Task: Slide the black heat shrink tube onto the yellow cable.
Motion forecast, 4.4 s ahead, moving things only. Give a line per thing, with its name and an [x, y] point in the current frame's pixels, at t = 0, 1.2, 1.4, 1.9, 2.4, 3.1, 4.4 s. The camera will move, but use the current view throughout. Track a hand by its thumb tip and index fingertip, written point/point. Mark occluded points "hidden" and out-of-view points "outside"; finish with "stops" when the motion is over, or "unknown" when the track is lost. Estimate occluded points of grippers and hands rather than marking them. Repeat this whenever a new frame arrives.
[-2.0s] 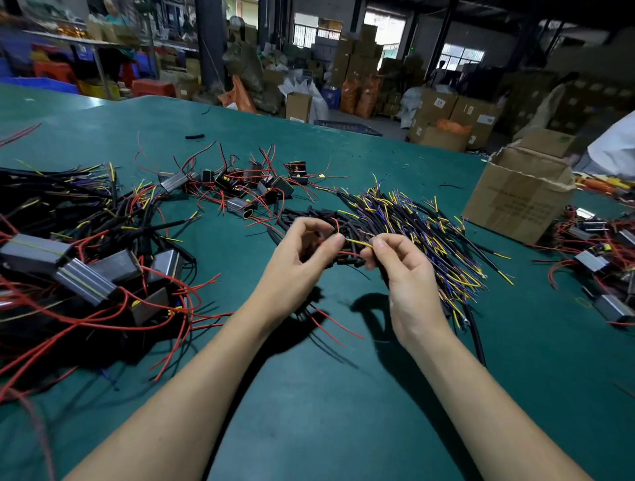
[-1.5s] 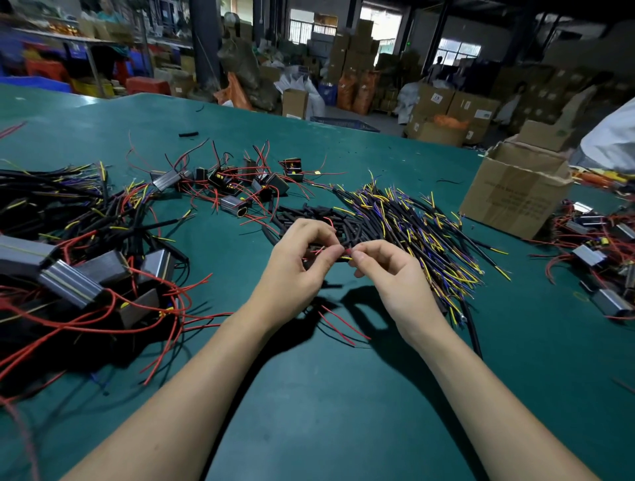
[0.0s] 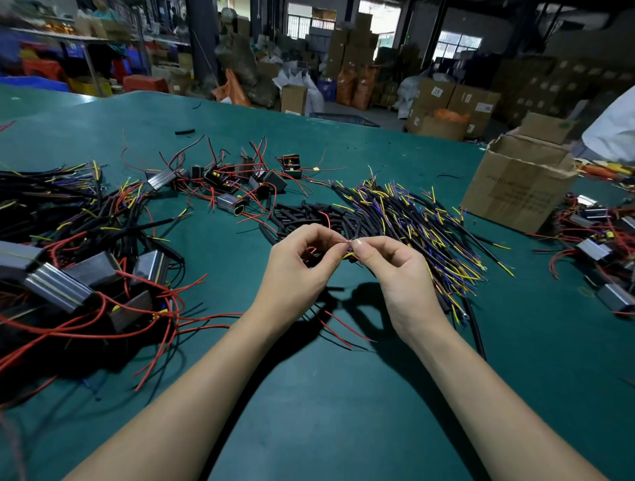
metal module with red and black wires: [312, 258] [314, 264] [316, 262] [320, 263] [306, 301] [324, 266] [313, 259]
black cable with yellow and purple wires: [472, 325] [473, 324] [388, 275] [472, 313] [382, 276] [473, 314] [477, 326]
left hand: [345, 244]/[346, 247] [348, 258]/[350, 252] [350, 252]/[348, 257] [351, 259]/[353, 255] [354, 248]/[346, 250] [355, 265]/[352, 260] [349, 249]/[350, 257]
right hand: [354, 243]/[351, 244] [355, 258]/[357, 264] [360, 256]/[363, 265] [360, 261]/[364, 267] [359, 259]/[361, 267] [363, 261]/[365, 268] [357, 253]/[362, 262]

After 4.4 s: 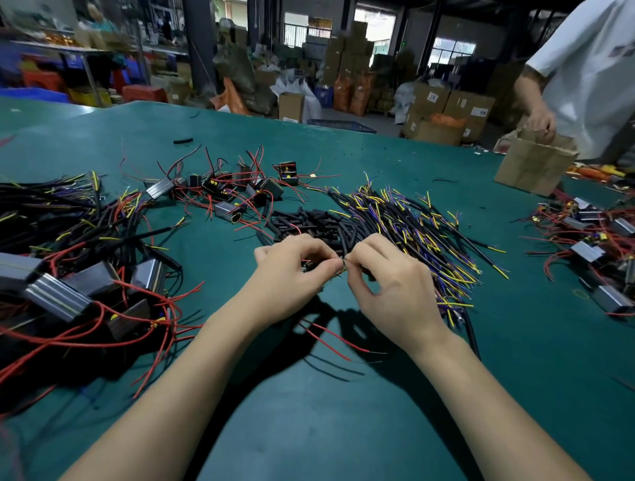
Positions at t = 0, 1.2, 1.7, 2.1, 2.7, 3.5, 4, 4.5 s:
metal module with red and black wires: [308, 266] [306, 270] [294, 302] [274, 314] [274, 316] [289, 320] [289, 311] [283, 304]
black cable with yellow and purple wires: [469, 329] [467, 325] [360, 277] [366, 293] [365, 292] [369, 303] [466, 324] [466, 326]
left hand: [343, 255]/[344, 264] [337, 260]/[336, 269] [333, 258]/[330, 268] [333, 278]/[328, 253] [336, 270]/[339, 268] [342, 261]/[337, 270] [331, 252]/[327, 261] [321, 256]/[332, 260]
right hand: [351, 259]/[356, 268] [342, 266]/[346, 269] [341, 269]/[338, 273] [340, 271]/[332, 278] [340, 269]/[337, 272] [345, 268]/[343, 275] [339, 264]/[337, 267] [337, 268]/[337, 271]

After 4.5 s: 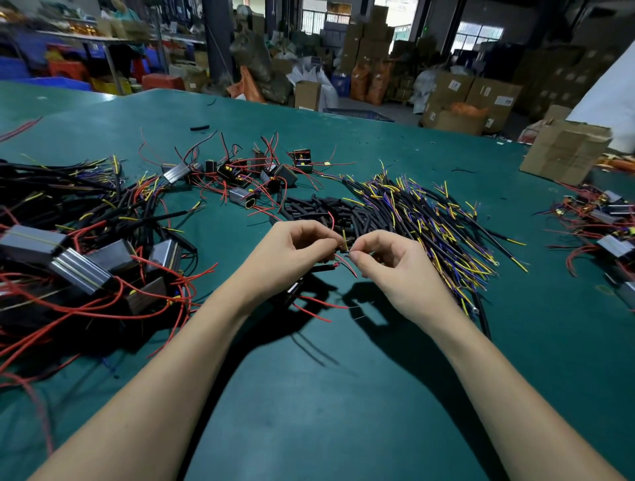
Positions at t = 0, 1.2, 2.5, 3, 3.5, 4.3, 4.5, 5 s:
metal module with red and black wires: [295, 288] [307, 297] [271, 254] [266, 251] [271, 254] [273, 252] [275, 251] [274, 257]
left hand: [334, 242]/[344, 246] [342, 256]/[347, 251] [343, 266]/[347, 269] [344, 267]/[344, 263] [342, 260]/[340, 268] [346, 253]/[347, 255] [346, 255]/[346, 260] [350, 252]/[345, 257]
right hand: [349, 254]/[349, 256] [349, 258]/[347, 260] [354, 270]/[354, 269] [350, 269]/[348, 274] [359, 269]/[358, 272] [347, 265]/[349, 265] [347, 267]/[354, 272] [351, 263]/[354, 265]

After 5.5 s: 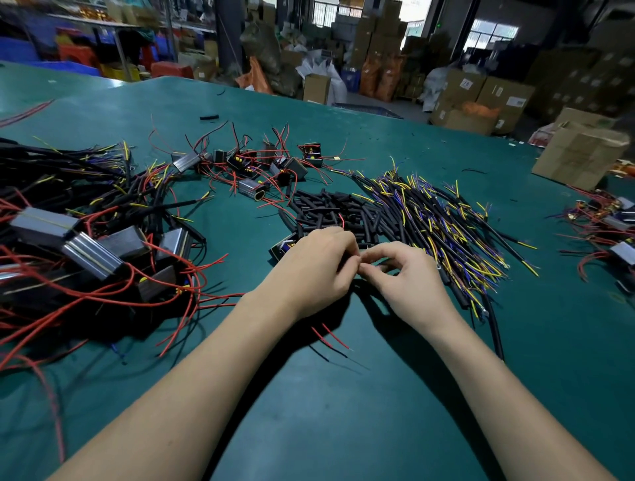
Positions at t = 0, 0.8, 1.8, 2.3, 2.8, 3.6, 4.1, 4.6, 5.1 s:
metal module with red and black wires: [282, 250] [279, 249] [280, 245] [279, 246] [280, 244] [279, 246] [290, 291] [300, 299] [281, 247]
black cable with yellow and purple wires: [494, 329] [496, 337] [491, 314] [489, 308] [488, 304] [494, 327] [493, 321] [490, 309] [381, 265]
left hand: [359, 253]/[354, 258] [350, 252]/[348, 264] [355, 250]/[356, 257] [355, 248]/[356, 251] [355, 254]/[357, 253] [355, 252]/[359, 257] [336, 259]/[338, 258] [355, 258]/[363, 256] [364, 260]/[369, 257]
right hand: [356, 266]/[355, 262] [358, 258]/[360, 261] [358, 261]/[359, 257] [364, 256]/[365, 239] [364, 254]/[369, 234] [367, 252]/[381, 218] [357, 272]/[356, 270] [369, 259]/[365, 257] [371, 263]/[372, 270]

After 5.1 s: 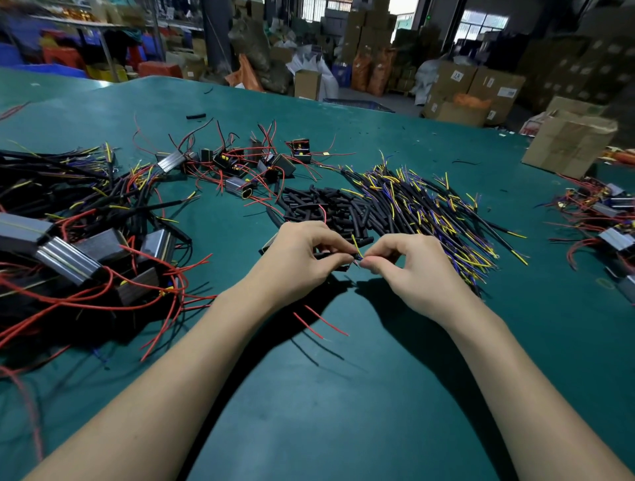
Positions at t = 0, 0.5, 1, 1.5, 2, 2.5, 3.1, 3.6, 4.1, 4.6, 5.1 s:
metal module with red and black wires: [267, 246] [268, 250] [297, 297] [295, 300] [264, 253] stops
black cable with yellow and purple wires: [369, 260] [369, 258] [392, 263] [392, 262] [383, 264] [479, 309] [364, 255] [366, 268] [367, 269] [483, 315] [483, 315]
left hand: [352, 256]/[357, 252] [353, 254]/[358, 256] [342, 245]/[346, 250] [346, 247]/[349, 249] [346, 240]/[345, 254] [347, 239]/[348, 246] [353, 244]/[352, 250] [359, 269]/[350, 263] [356, 259]/[352, 257] [348, 245]/[348, 255] [347, 242]/[347, 254]
right hand: [359, 259]/[361, 266] [360, 258]/[361, 265] [363, 255]/[352, 244] [365, 252]/[357, 249] [370, 247]/[360, 251] [357, 244]/[348, 243] [357, 250]/[352, 259] [356, 256]/[351, 268] [358, 255]/[354, 266] [355, 254]/[355, 256] [355, 251]/[358, 253]

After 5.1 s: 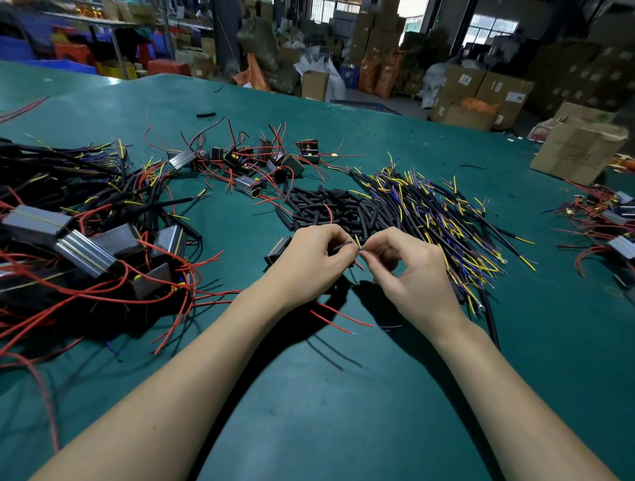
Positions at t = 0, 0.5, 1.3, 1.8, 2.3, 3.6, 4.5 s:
metal module with red and black wires: [277, 251] [276, 250] [292, 295] [292, 293] [296, 297] [303, 294] [303, 292]
black cable with yellow and purple wires: [489, 317] [488, 315] [371, 252] [368, 250] [485, 306] [388, 245] [496, 354]
black heat shrink tube: hidden hidden [338, 263] [337, 264] [343, 258] [350, 243] [346, 250]
left hand: [355, 241]/[355, 254] [352, 245]/[351, 258] [348, 251]/[354, 249] [347, 243]/[352, 247] [352, 236]/[355, 245] [365, 252]/[355, 234] [340, 254]/[342, 258]
right hand: [363, 251]/[366, 253] [361, 252]/[363, 253] [372, 253]/[370, 255] [376, 249]/[371, 251] [361, 243]/[365, 253] [377, 244]/[377, 245] [383, 247]/[375, 272]

